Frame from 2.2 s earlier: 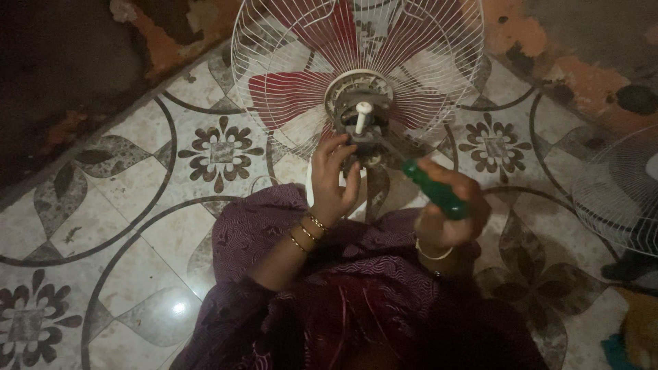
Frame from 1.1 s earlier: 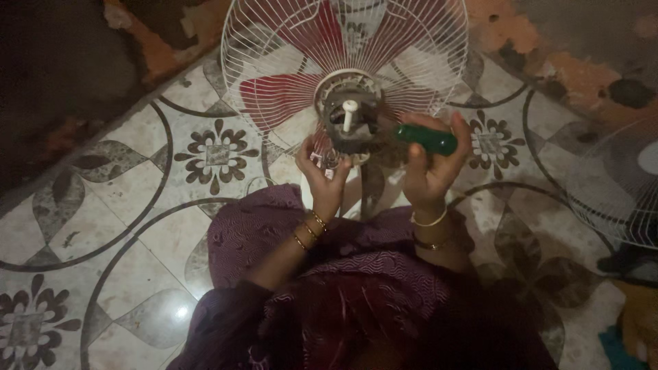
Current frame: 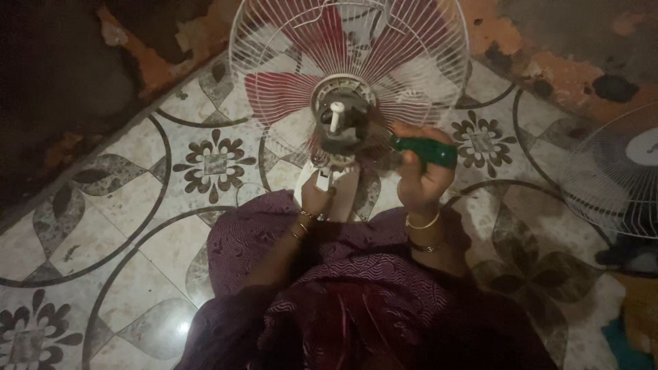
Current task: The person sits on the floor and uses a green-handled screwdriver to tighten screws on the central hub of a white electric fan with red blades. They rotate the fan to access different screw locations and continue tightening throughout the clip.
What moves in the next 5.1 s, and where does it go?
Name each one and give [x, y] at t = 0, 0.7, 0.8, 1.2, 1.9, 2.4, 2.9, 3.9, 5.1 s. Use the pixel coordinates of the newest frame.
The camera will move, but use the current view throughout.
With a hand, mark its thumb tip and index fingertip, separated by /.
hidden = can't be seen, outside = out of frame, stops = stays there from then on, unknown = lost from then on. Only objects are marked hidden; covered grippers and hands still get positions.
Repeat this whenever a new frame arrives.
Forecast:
green-handled screwdriver: [408, 145] [392, 129] [389, 131] [380, 135] [382, 142] [388, 142] [392, 142] [379, 149] [376, 152]
left hand: [333, 186]/[327, 171] [329, 192]/[313, 175] [328, 188]/[311, 173] [372, 153]/[361, 122] [371, 146]/[384, 127] [385, 149]/[379, 129] [392, 145]/[394, 130] [377, 143]/[384, 121] [371, 154]/[374, 136]
right hand: [406, 149]/[421, 125] [379, 129]/[410, 114] [399, 137]/[414, 95] [375, 140]/[392, 117] [400, 162]/[425, 115] [408, 164]/[427, 125] [402, 170]/[409, 134] [385, 180]/[394, 145] [372, 172]/[394, 156]

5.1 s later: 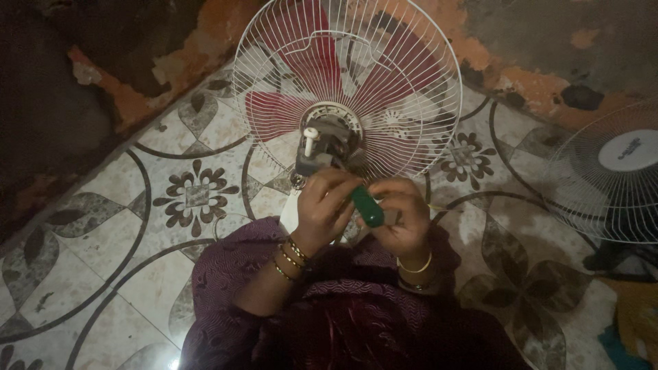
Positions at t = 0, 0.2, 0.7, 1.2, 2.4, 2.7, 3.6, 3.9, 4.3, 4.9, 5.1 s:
right hand: [357, 219]/[379, 201] [363, 217]/[373, 204] [372, 212]/[369, 197] [365, 222]/[369, 206] [365, 231]/[369, 207] [369, 235]/[371, 206] [369, 230]/[379, 207] [372, 226]/[376, 203] [375, 226]/[374, 203] [370, 230]/[372, 207] [370, 240]/[380, 207]

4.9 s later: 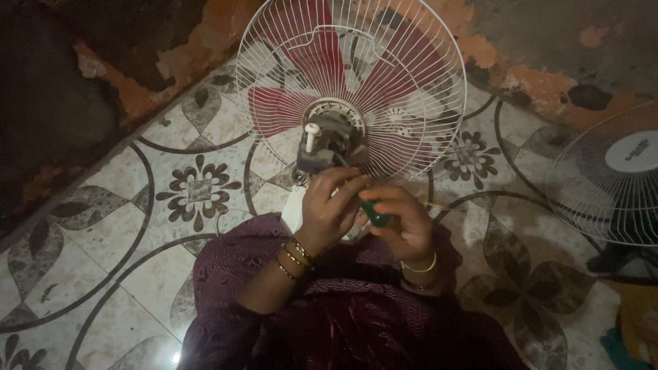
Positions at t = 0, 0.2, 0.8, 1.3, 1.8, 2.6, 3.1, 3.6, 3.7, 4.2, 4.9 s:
left hand: [361, 194]/[364, 177] [359, 197]/[365, 178] [358, 198]/[366, 177] [357, 197]/[365, 176] [356, 198]/[365, 177] [356, 196]/[361, 177] [372, 202]/[370, 192] [369, 202]/[372, 184] [373, 207]/[374, 185] [368, 197]/[369, 186] [364, 196]/[365, 184]
right hand: [372, 228]/[374, 205] [372, 238]/[383, 205] [372, 237]/[385, 226] [380, 232]/[380, 228] [371, 227]/[386, 210] [374, 235]/[392, 208] [376, 232]/[375, 207] [381, 219]/[380, 199] [382, 226]/[390, 204] [385, 223]/[381, 196] [378, 223]/[374, 196]

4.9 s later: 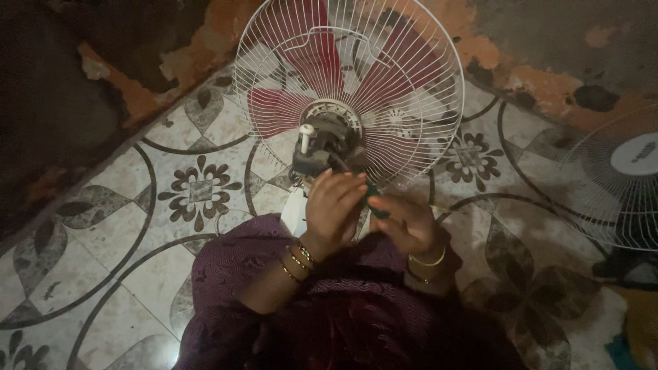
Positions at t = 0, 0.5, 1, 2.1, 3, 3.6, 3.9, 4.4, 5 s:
green-handled screwdriver: [371, 192] [361, 203] [367, 177] [369, 189] [370, 200] [391, 198] [416, 191] [386, 180] [442, 229]
left hand: [364, 198]/[364, 185] [357, 201]/[360, 182] [394, 240]/[383, 197] [378, 226]/[385, 202] [373, 210]/[363, 186] [350, 191]/[344, 173] [307, 191]/[269, 176] [321, 203]/[310, 195] [279, 168]/[280, 144]
right hand: [377, 224]/[373, 197] [370, 236]/[368, 200] [395, 202]/[384, 166] [379, 220]/[397, 198] [370, 234]/[371, 202] [393, 233]/[405, 213] [412, 214]/[428, 203] [381, 195]/[395, 182] [428, 234]/[443, 220]

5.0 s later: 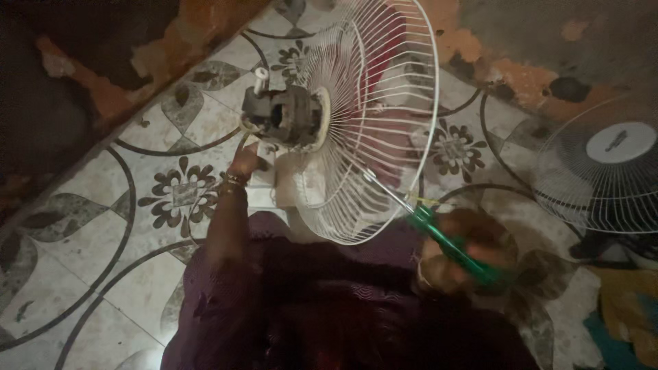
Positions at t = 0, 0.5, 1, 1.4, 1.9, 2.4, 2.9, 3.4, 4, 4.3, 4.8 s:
green-handled screwdriver: [430, 224] [487, 217] hidden hidden hidden hidden [368, 238] [357, 230] [359, 224] [349, 248] [358, 243]
white electric fan with red blades: [324, 119] [320, 125] [302, 132] [311, 127] [333, 159] [300, 150] [300, 150] [300, 150] [296, 152] [296, 149] [291, 160]
left hand: [265, 161]/[264, 136] [254, 178]/[247, 169] [266, 172]/[234, 156] [267, 145]/[245, 134] [305, 157]/[305, 139] [146, 204]/[153, 203] [300, 298]/[309, 266] [308, 214]/[317, 203] [237, 191]/[228, 171] [207, 169]/[216, 149] [223, 185]/[220, 159]
right hand: [416, 229]/[430, 215] [406, 206]/[413, 190] [402, 225]/[406, 211] [392, 220]/[394, 207] [367, 216]/[368, 207] [296, 206]/[295, 197] [367, 249]/[373, 234] [333, 216]/[345, 212] [351, 235]/[354, 225] [338, 256]/[342, 246] [342, 251]/[353, 246]

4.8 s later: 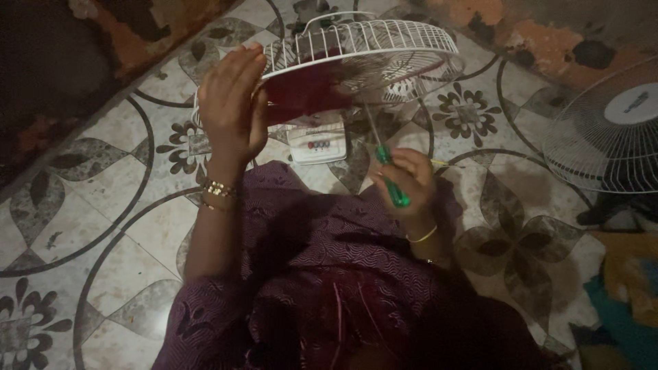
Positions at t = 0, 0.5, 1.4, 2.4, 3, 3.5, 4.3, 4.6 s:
green-handled screwdriver: [385, 159] [369, 159] [386, 144] [380, 177] [382, 167] [387, 152] [396, 156] [388, 136]
white electric fan with red blades: [323, 78] [312, 66] stops
left hand: [264, 87]/[263, 56] [258, 88]/[256, 50] [247, 101]/[273, 55] [232, 109]/[261, 64] [251, 109]/[252, 82] [271, 119]/[275, 103] [279, 120]/[278, 104] [241, 88]/[241, 66]
right hand: [368, 168]/[379, 161] [362, 168]/[360, 159] [386, 156]/[395, 132] [385, 193]/[391, 168] [385, 181]/[391, 157] [388, 168]/[394, 145] [392, 173]/[401, 154] [387, 156]/[393, 134]

